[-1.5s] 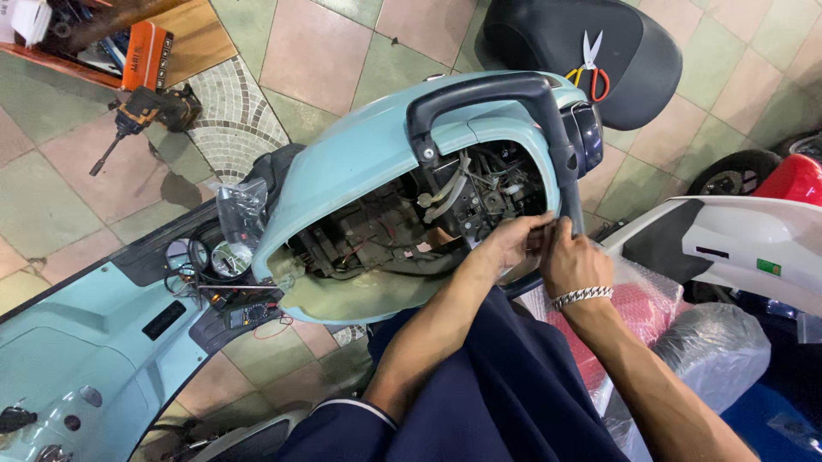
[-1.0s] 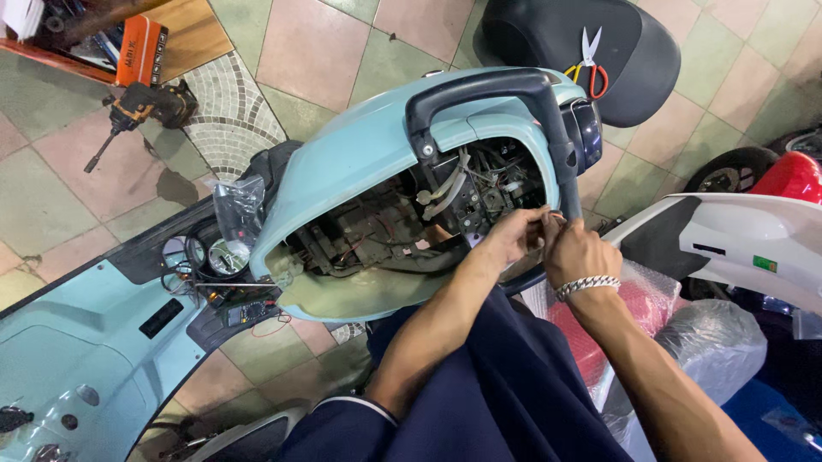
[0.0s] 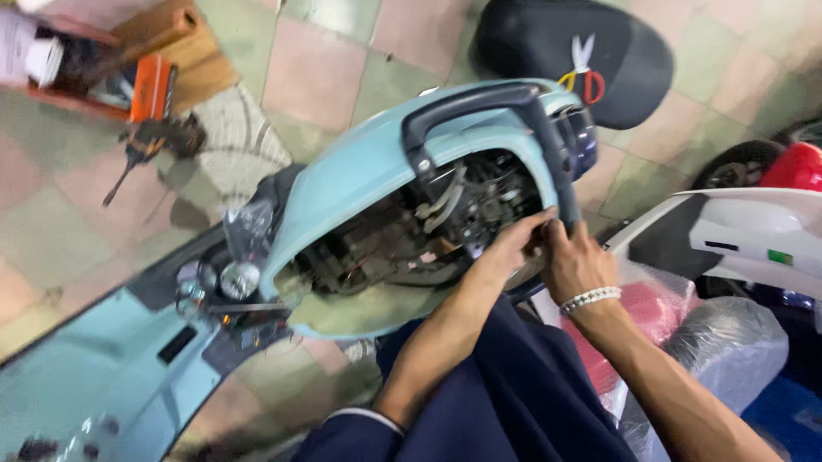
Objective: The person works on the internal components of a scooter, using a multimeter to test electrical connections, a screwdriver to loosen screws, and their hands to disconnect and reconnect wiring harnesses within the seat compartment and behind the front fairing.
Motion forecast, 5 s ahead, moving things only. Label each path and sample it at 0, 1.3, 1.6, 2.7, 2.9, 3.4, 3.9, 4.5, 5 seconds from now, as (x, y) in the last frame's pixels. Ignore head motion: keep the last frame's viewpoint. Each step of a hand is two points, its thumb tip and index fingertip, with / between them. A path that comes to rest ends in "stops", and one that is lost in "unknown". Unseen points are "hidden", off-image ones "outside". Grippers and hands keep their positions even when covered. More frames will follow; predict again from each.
orange and black screwdriver: (552, 231) hidden hidden (543, 267) (557, 268) (545, 246) (531, 223) (528, 219) (553, 243)
left hand: (546, 214)/(550, 226) (506, 215)/(516, 215) (500, 205)/(508, 206) (528, 237)/(527, 245) (542, 237)/(538, 251) (529, 221)/(522, 234) (513, 211)/(521, 222) (511, 203)/(521, 211) (519, 241)/(524, 244)
right hand: (545, 248)/(561, 227) (503, 228)/(510, 228) (508, 231)/(515, 223) (543, 280)/(549, 257) (558, 283)/(564, 252) (550, 259)/(551, 238) (533, 229)/(540, 226) (543, 241)/(527, 207) (562, 267)/(569, 241)

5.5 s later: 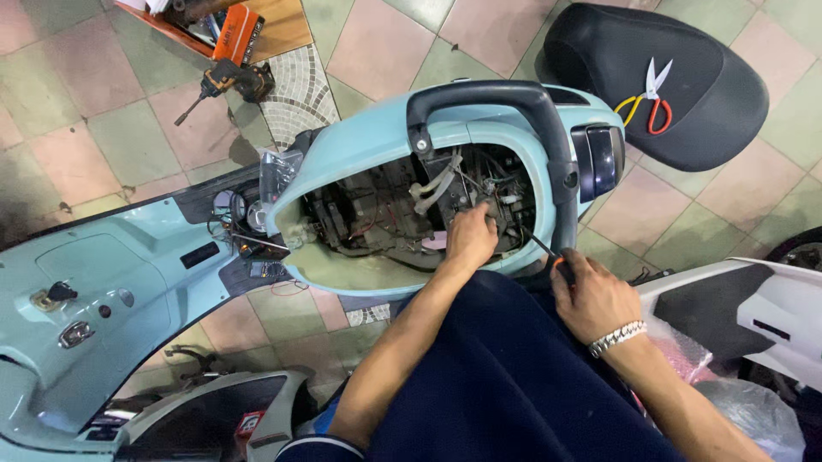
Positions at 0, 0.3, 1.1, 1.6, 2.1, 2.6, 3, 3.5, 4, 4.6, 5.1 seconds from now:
orange and black screwdriver: (550, 253) (551, 262) (310, 306) (271, 247) (254, 242) stops
wire harness with white connector: (510, 199) (510, 199) (510, 199) (510, 199) (510, 199) (483, 224) (488, 228) (492, 235) (506, 176) stops
left hand: (494, 221)/(488, 212) (513, 243)/(504, 216) (316, 300)/(329, 298) (307, 233)/(310, 238) (254, 236)/(251, 237) (491, 235)/(494, 221) (494, 238)/(497, 226) (492, 244)/(493, 231) (465, 229)/(466, 214) (471, 231)/(473, 214) (474, 230)/(477, 214)
right hand: (555, 273)/(567, 253) (556, 282)/(565, 263) (407, 320)/(397, 290) (501, 219)/(517, 205) (503, 220)/(518, 209) (501, 247)/(502, 230) (510, 239)/(501, 233) (502, 244)/(497, 238) (504, 230)/(507, 226) (519, 205)/(538, 204) (531, 206)/(539, 204)

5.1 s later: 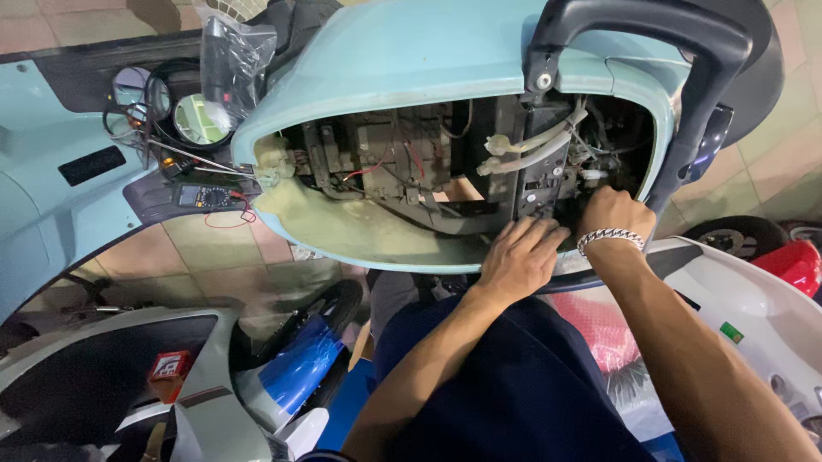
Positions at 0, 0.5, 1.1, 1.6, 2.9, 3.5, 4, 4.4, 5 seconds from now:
wire harness with white connector: (592, 175) (592, 175) (592, 175) (592, 175) (592, 175) (532, 216) (526, 211) (538, 238) (542, 255)
left hand: (555, 248)/(565, 230) (555, 249)/(565, 229) (555, 247)/(565, 227) (555, 250)/(564, 234) (568, 220)/(552, 208) (587, 254)/(567, 229) (558, 265)/(551, 227) (559, 288)/(592, 247) (546, 278)/(543, 255)
right hand: (595, 212)/(603, 211) (578, 208)/(602, 213) (576, 205)/(599, 211) (595, 198)/(591, 203) (570, 296)/(599, 243) (585, 297)/(586, 246) (567, 223)/(581, 196) (575, 242)/(580, 222) (598, 291)/(596, 263)

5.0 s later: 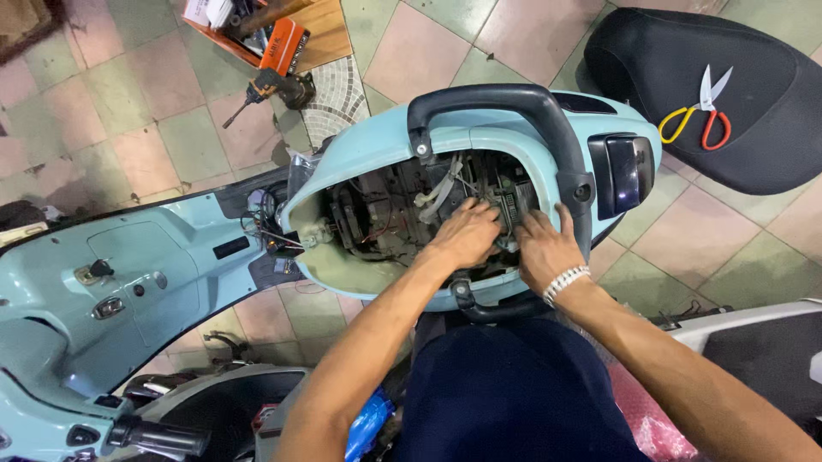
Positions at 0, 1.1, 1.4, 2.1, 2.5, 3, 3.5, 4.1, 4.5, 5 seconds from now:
wire harness with white connector: (509, 241) (529, 169) (518, 167) hidden hidden hidden hidden hidden hidden hidden
pair of grey sleeved cables: (441, 190) (441, 190) (441, 190) (441, 190) (430, 179) (482, 176) (486, 148) (470, 148) stops
left hand: (495, 251)/(492, 232) (520, 175)/(521, 171) (520, 175)/(510, 172) (509, 176)/(512, 166) (431, 196)/(419, 180) (503, 208)/(486, 186) (467, 201)/(462, 188) (486, 149)/(493, 146) stops
right hand: (523, 247)/(520, 225) (537, 237)/(534, 222) (528, 245)/(519, 225) (530, 253)/(519, 237) (510, 259)/(502, 239) (518, 198)/(512, 183) (524, 178)/(524, 171) (515, 182)/(522, 173) (513, 182)/(520, 171) (507, 181)/(517, 169)

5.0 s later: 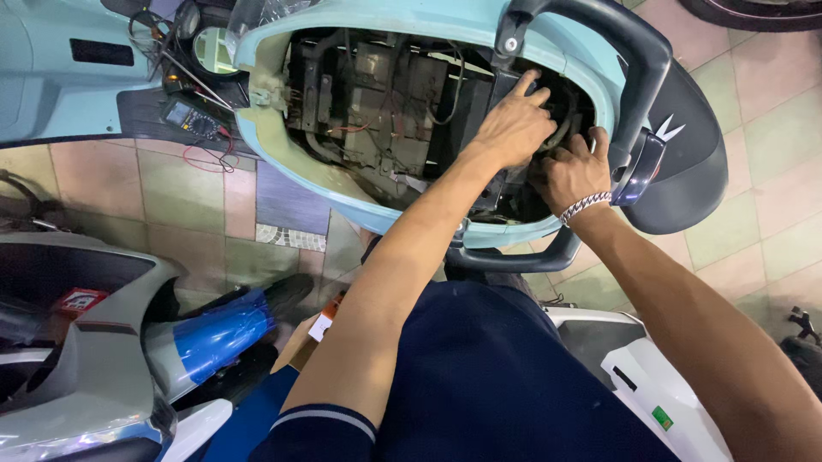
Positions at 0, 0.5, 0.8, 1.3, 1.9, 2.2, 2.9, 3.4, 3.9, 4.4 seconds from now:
pair of grey sleeved cables: (561, 128) (561, 127) (561, 130) (563, 127) (559, 131) (554, 122) (565, 112) stops
left hand: (529, 135)/(534, 137) (533, 136)/(532, 138) (535, 135)/(534, 138) (539, 134)/(537, 136) (541, 135)/(554, 103) (474, 117)/(475, 104) (460, 154)/(459, 144) (458, 154)/(456, 144) (460, 157)/(458, 146) (415, 168)/(408, 155)
right hand: (536, 177)/(550, 169) (538, 179)/(550, 169) (536, 177)/(549, 170) (540, 177)/(541, 164) (546, 164)/(555, 131) (537, 162)/(540, 148) (548, 163)/(548, 153) (544, 163)/(552, 155) (547, 162)/(546, 158) (546, 171)/(549, 165)

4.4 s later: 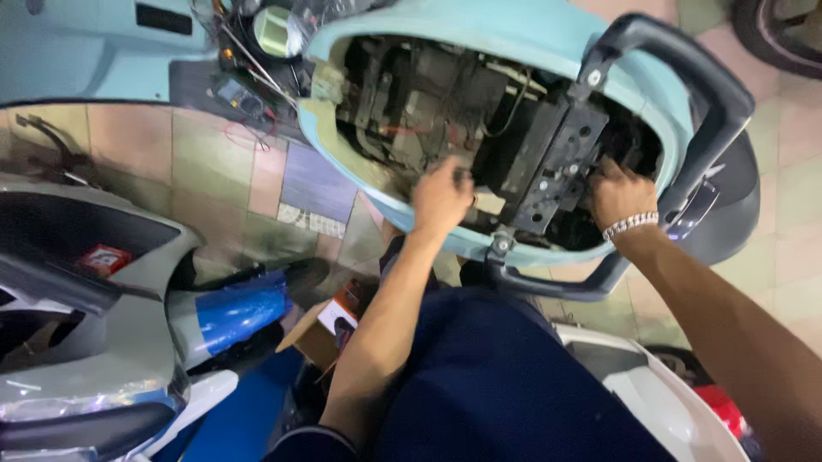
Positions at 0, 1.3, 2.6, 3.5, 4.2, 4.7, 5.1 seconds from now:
pair of grey sleeved cables: (632, 144) hidden (633, 193) (633, 193) hidden hidden hidden
thin red wire: (401, 130) (406, 151) (418, 183) (426, 183) (393, 130) hidden hidden
left hand: (467, 179)/(461, 165) (409, 151)/(402, 143) (405, 186)/(403, 172) (421, 193)/(416, 184) (238, 205)/(257, 204) (91, 250)/(119, 222) outside/(16, 264)
right hand: (595, 196)/(599, 190) (524, 189)/(529, 168) (427, 188)/(423, 173) (438, 191)/(432, 179) (394, 135)/(399, 107) outside outside

